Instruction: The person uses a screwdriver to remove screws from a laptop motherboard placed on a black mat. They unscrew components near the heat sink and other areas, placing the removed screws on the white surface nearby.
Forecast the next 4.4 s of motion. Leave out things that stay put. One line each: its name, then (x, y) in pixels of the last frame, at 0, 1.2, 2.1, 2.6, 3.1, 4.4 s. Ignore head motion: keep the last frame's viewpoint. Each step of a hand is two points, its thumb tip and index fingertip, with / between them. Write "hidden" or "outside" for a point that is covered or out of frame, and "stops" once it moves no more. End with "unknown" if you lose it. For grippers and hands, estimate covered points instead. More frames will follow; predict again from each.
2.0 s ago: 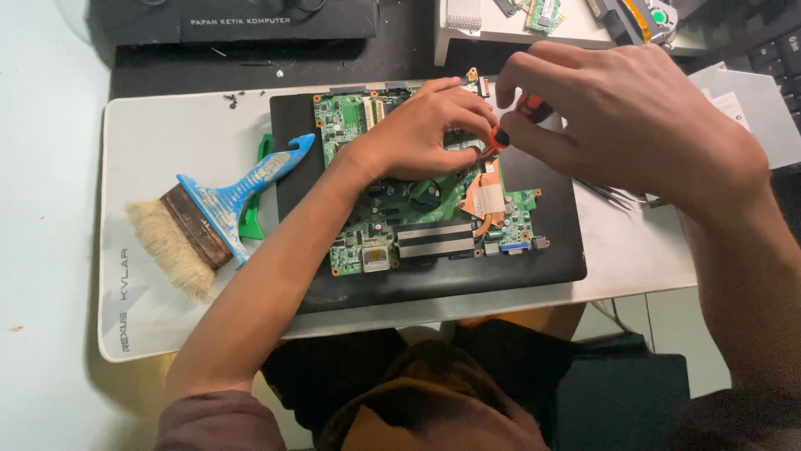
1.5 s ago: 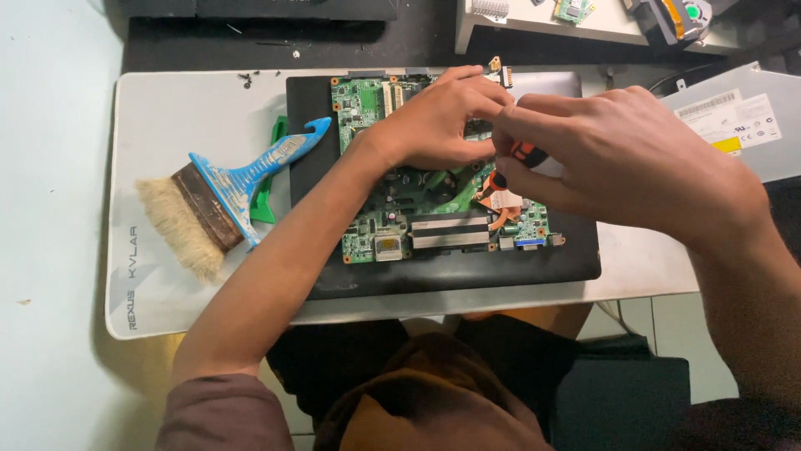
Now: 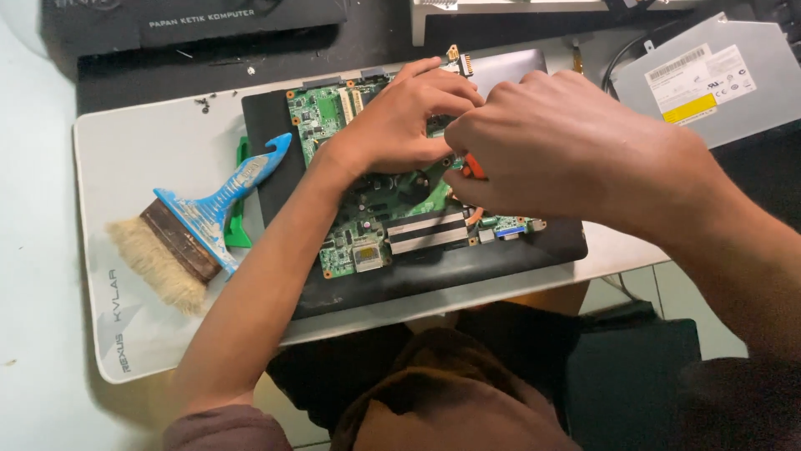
orange and black screwdriver: (474, 167) (474, 146) (469, 154) (485, 150) (485, 161) (485, 159)
left hand: (463, 140)/(488, 128) (468, 132)/(473, 141) (463, 140)/(473, 126) (460, 137)/(484, 118) (468, 141)/(484, 121) (467, 141)/(483, 129)
right hand: (478, 169)/(534, 169) (444, 172)/(471, 143) (438, 162)/(461, 141) (454, 176)/(465, 130) (452, 184)/(461, 138) (456, 177)/(481, 144)

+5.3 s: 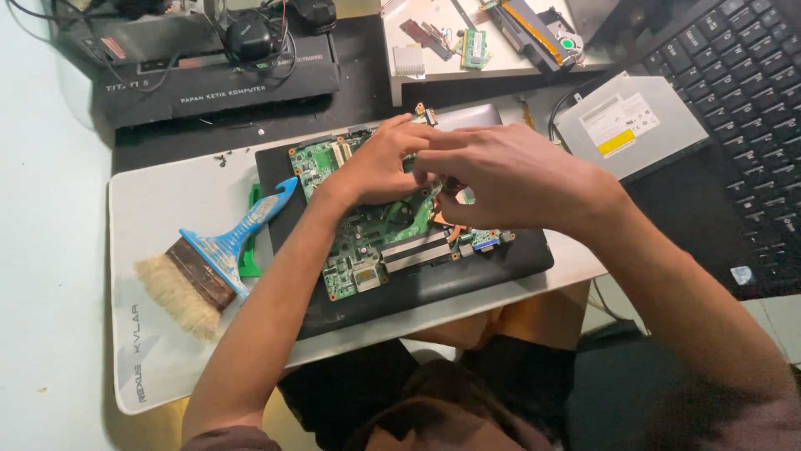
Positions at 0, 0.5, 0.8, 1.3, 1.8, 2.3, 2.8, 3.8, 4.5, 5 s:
orange and black screwdriver: (452, 185) (489, 170) (495, 187) (497, 194) (492, 202) (486, 210) hidden hidden (500, 195) (494, 198)
right hand: (440, 200)/(425, 176) (478, 193)/(490, 175) (491, 205)/(501, 192) (471, 199)/(542, 198) (475, 225)/(532, 223) (463, 222)/(511, 210) (469, 228)/(487, 216) (440, 215)/(469, 186) (475, 202)/(505, 186) (476, 214)/(483, 186)

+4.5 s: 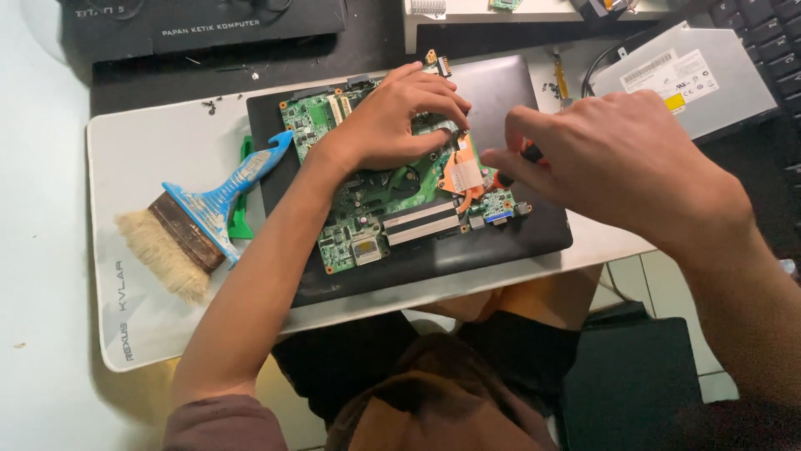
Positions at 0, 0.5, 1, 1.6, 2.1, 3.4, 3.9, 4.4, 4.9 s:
orange and black screwdriver: (523, 160) (517, 164) (507, 161) (514, 167) (501, 170) (518, 165) (519, 157) (511, 157) (509, 164)
right hand: (494, 167)/(530, 151) (494, 182)/(504, 149) (491, 186)/(498, 135) (486, 188)/(513, 141) (491, 191)/(507, 157) (505, 182)/(505, 150) (492, 177)/(499, 139) (488, 180)/(497, 154) (488, 182)/(482, 144)

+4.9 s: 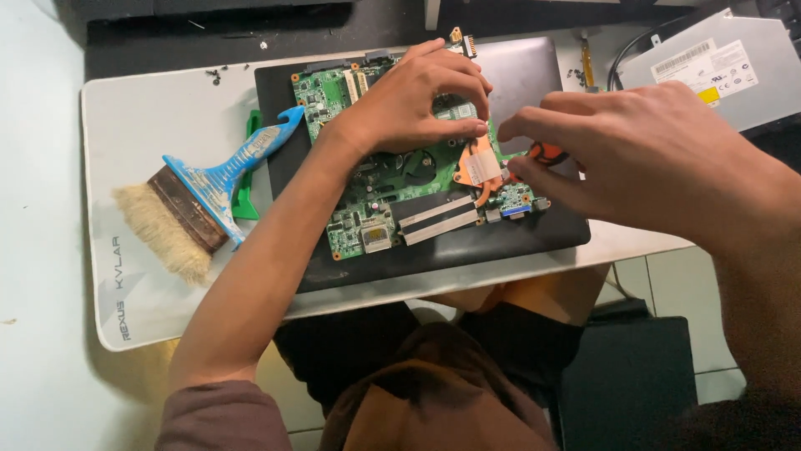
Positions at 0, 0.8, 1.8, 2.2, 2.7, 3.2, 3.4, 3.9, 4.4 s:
orange and black screwdriver: (538, 155) (616, 139) (776, 148) (758, 199) (720, 216) (721, 242) (711, 235) (731, 264) (622, 137)
copper heat sink with fins: (469, 205) (469, 205) (722, 88) (757, 137) (781, 134) (784, 147) (775, 139) (686, 148) (686, 148)
left hand: (487, 128)/(483, 121) (489, 121)/(485, 117) (491, 93)/(486, 98) (488, 100)/(487, 101) (491, 102)/(493, 103) (488, 108)/(491, 106) (490, 108)/(493, 106) (477, 68)/(470, 73) outside/(423, 9)
right hand: (515, 173)/(510, 132) (588, 139)/(565, 108) (679, 140)/(711, 114) (721, 132)/(736, 155) (735, 125)/(745, 158) (727, 141)/(736, 188) (720, 141)/(733, 185) (715, 163)/(726, 184) (601, 133)/(612, 67)

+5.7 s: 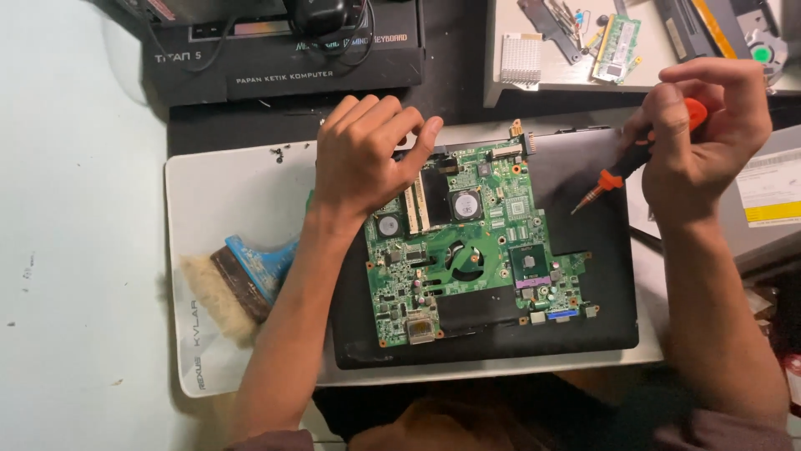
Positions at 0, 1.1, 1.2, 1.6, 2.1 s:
orange and black screwdriver: (638, 153) (590, 175) (588, 175) (592, 188) (587, 205)
left hand: (434, 118)/(411, 139) (448, 141)/(424, 150) (448, 142)/(424, 151) (449, 140)/(427, 142) (449, 140)/(419, 154)
right hand: (659, 84)/(668, 86) (617, 115)/(582, 134) (613, 115)/(577, 138) (661, 123)/(581, 164) (653, 146)/(577, 180)

